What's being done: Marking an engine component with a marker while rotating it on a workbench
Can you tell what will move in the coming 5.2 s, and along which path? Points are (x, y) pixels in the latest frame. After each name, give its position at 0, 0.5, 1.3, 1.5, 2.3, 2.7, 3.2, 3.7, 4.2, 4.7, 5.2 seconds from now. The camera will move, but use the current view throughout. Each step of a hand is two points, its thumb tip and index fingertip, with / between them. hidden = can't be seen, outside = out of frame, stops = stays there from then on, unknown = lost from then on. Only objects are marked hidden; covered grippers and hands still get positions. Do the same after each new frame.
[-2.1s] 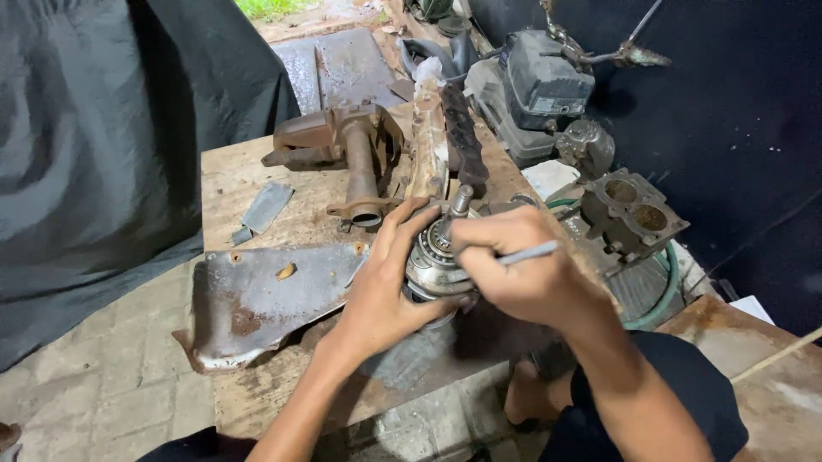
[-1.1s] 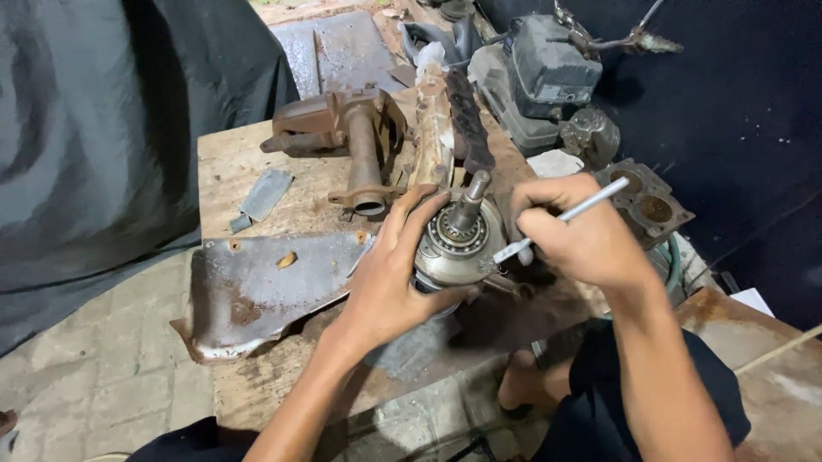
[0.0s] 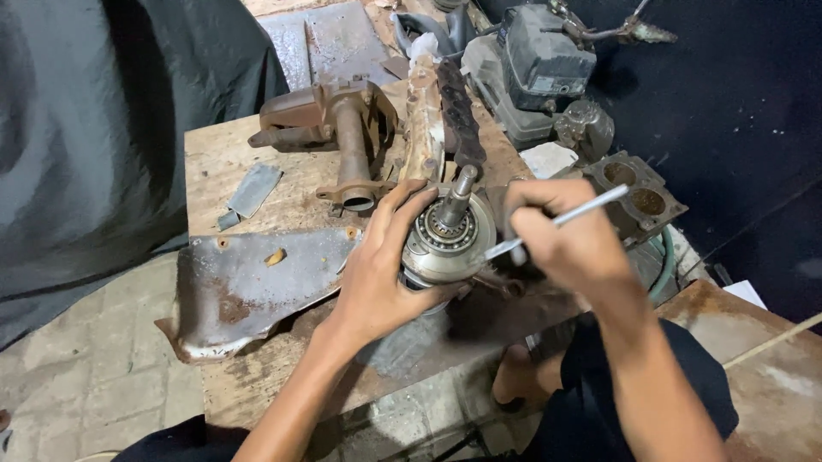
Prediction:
thin silver pen-like tool: (556, 221) (526, 239) (515, 242) (542, 229) (504, 263) (492, 262) (491, 263) (535, 252) (528, 256) (507, 255) (519, 251)
right hand: (515, 225)/(515, 249) (485, 233)/(493, 255) (479, 233)/(478, 259) (501, 228)/(503, 254) (479, 247)/(482, 278) (466, 251)/(476, 271) (471, 248)/(477, 277) (497, 248)/(517, 263) (483, 254)/(498, 285) (469, 252)/(472, 271) (477, 246)/(492, 269)

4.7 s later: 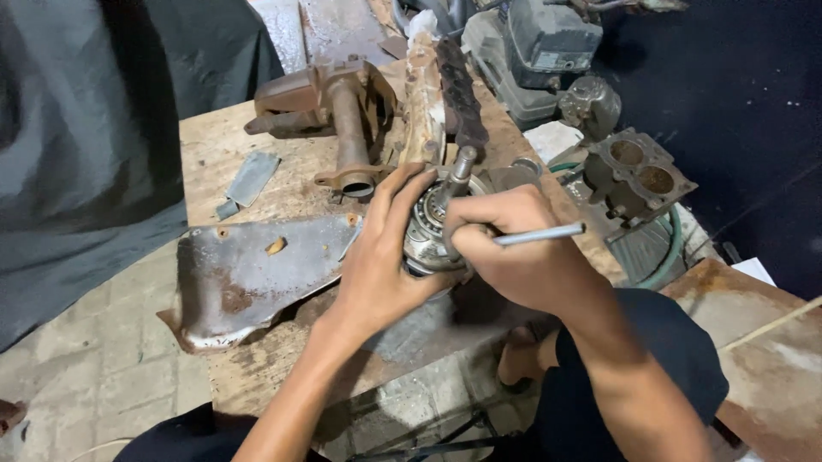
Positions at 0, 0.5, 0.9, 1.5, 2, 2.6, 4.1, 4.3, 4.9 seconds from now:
thin silver pen-like tool: (511, 239) (524, 234) (552, 227) (517, 241) (515, 244) (543, 231) (554, 247) (513, 265) (546, 244)
left hand: (456, 267)/(434, 173) (457, 271)/(432, 176) (470, 272)/(431, 174) (454, 267)/(434, 172) (455, 272)/(434, 174) (466, 267)/(434, 174) (467, 264)/(434, 174) (456, 260)/(431, 172) (474, 267)/(429, 174)
right hand: (472, 236)/(475, 255) (480, 230)/(496, 253) (500, 224)/(527, 254) (474, 235)/(485, 260) (466, 239)/(495, 260) (497, 229)/(508, 260) (506, 229)/(511, 270) (450, 231)/(476, 271) (500, 233)/(513, 256)

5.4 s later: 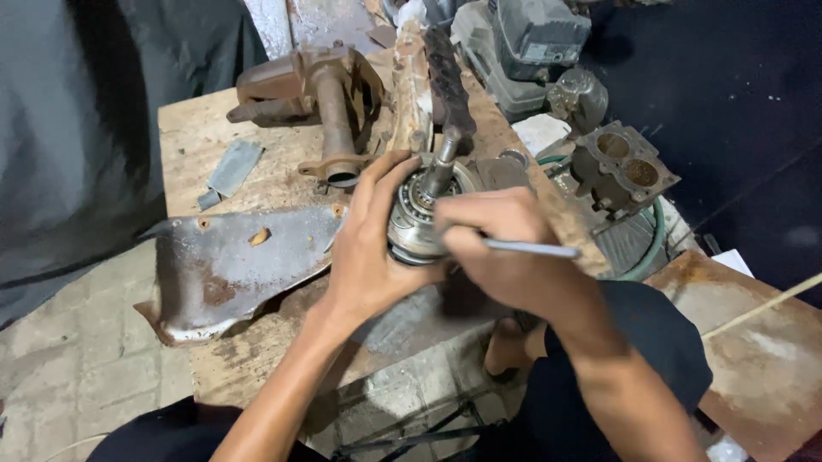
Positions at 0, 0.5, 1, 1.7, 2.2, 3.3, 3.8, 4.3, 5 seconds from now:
thin silver pen-like tool: (505, 245) (527, 219) (544, 209) (512, 232) (525, 215) (530, 223) (513, 242) (484, 249) (491, 247)
left hand: (449, 260)/(409, 160) (449, 263)/(413, 164) (455, 258)/(412, 164) (445, 263)/(409, 162) (453, 276)/(407, 162) (450, 269)/(413, 165) (450, 251)/(407, 164) (446, 248)/(414, 162) (442, 252)/(412, 162)
right hand: (451, 230)/(465, 257) (472, 216)/(483, 247) (491, 217)/(500, 243) (461, 233)/(469, 261) (471, 222)/(475, 246) (480, 225)/(497, 245) (460, 228)/(479, 265) (439, 225)/(466, 258) (446, 216)/(446, 265)

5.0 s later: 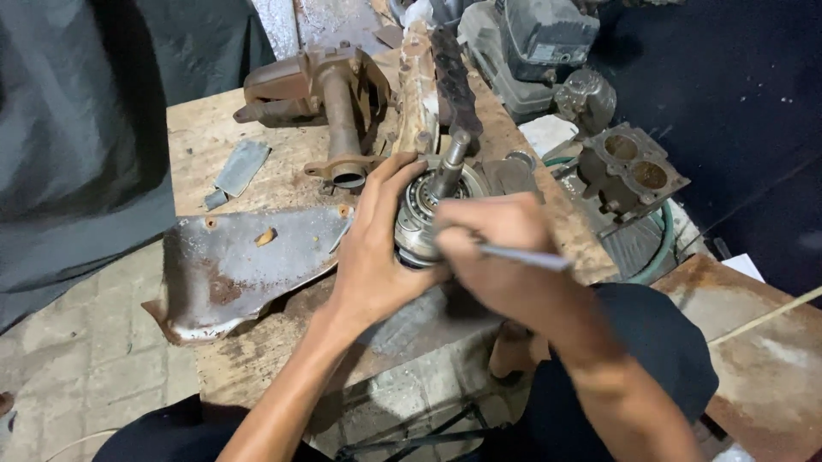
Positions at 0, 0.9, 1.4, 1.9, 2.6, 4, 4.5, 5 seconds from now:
thin silver pen-like tool: (500, 252) (466, 249) (508, 246) (568, 223) (570, 208) (580, 171) (551, 202) (517, 248)
left hand: (449, 255)/(421, 164) (453, 252)/(422, 164) (453, 261)/(416, 165) (463, 258)/(418, 166) (439, 265)/(413, 152) (463, 267)/(398, 163) (464, 268)/(398, 163) (463, 265)/(391, 158)
right hand: (455, 219)/(454, 268) (425, 227)/(454, 246) (456, 233)/(480, 258) (522, 213)/(548, 234) (536, 169)/(513, 173) (540, 166)/(526, 194) (510, 200)/(512, 224) (487, 233)/(461, 258)

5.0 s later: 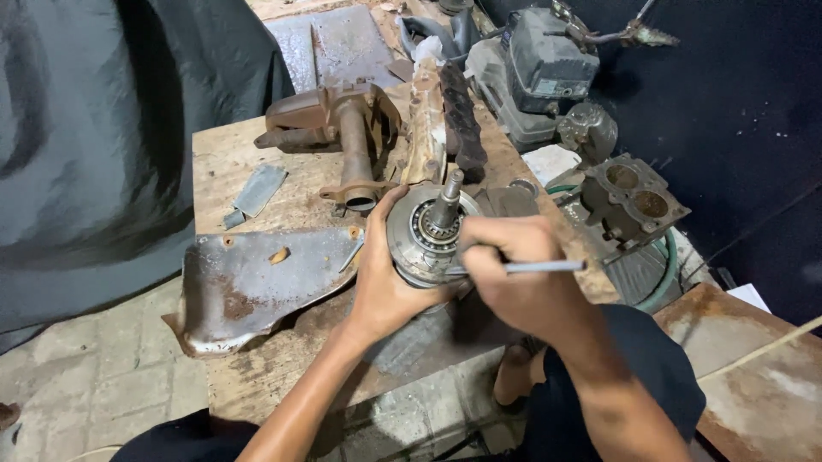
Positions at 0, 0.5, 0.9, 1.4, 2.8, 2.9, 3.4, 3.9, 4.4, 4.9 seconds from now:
thin silver pen-like tool: (516, 268) (551, 242) (539, 247) (497, 275) (533, 243) (509, 266) (499, 263) (557, 248) (547, 241) (498, 265)
right hand: (489, 254)/(465, 276) (520, 230)/(498, 257) (506, 242)/(478, 263) (472, 257)/(451, 282) (491, 242)/(478, 272) (473, 251)/(457, 278) (469, 250)/(453, 272) (511, 232)/(503, 266) (503, 235)/(488, 261) (470, 243)/(438, 275)

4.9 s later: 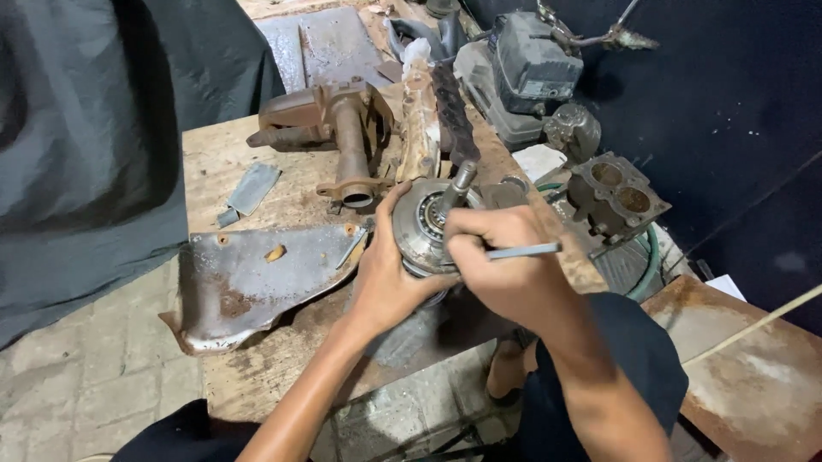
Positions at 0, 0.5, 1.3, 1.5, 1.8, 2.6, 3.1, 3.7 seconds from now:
thin silver pen-like tool: (498, 254) (526, 229) (539, 226) (516, 242) (515, 241) (514, 251) (547, 242) (513, 243)
left hand: (468, 277)/(405, 181) (471, 276)/(406, 180) (473, 277)/(407, 180) (472, 278)/(406, 182) (474, 278)/(408, 180) (471, 273)/(402, 181) (474, 272)/(405, 181) (455, 267)/(402, 183)
right hand: (471, 234)/(440, 265) (491, 222)/(466, 244) (501, 222)/(492, 245) (480, 231)/(465, 255) (478, 231)/(451, 252) (485, 233)/(468, 261) (513, 237)/(498, 258) (475, 234)/(491, 257)

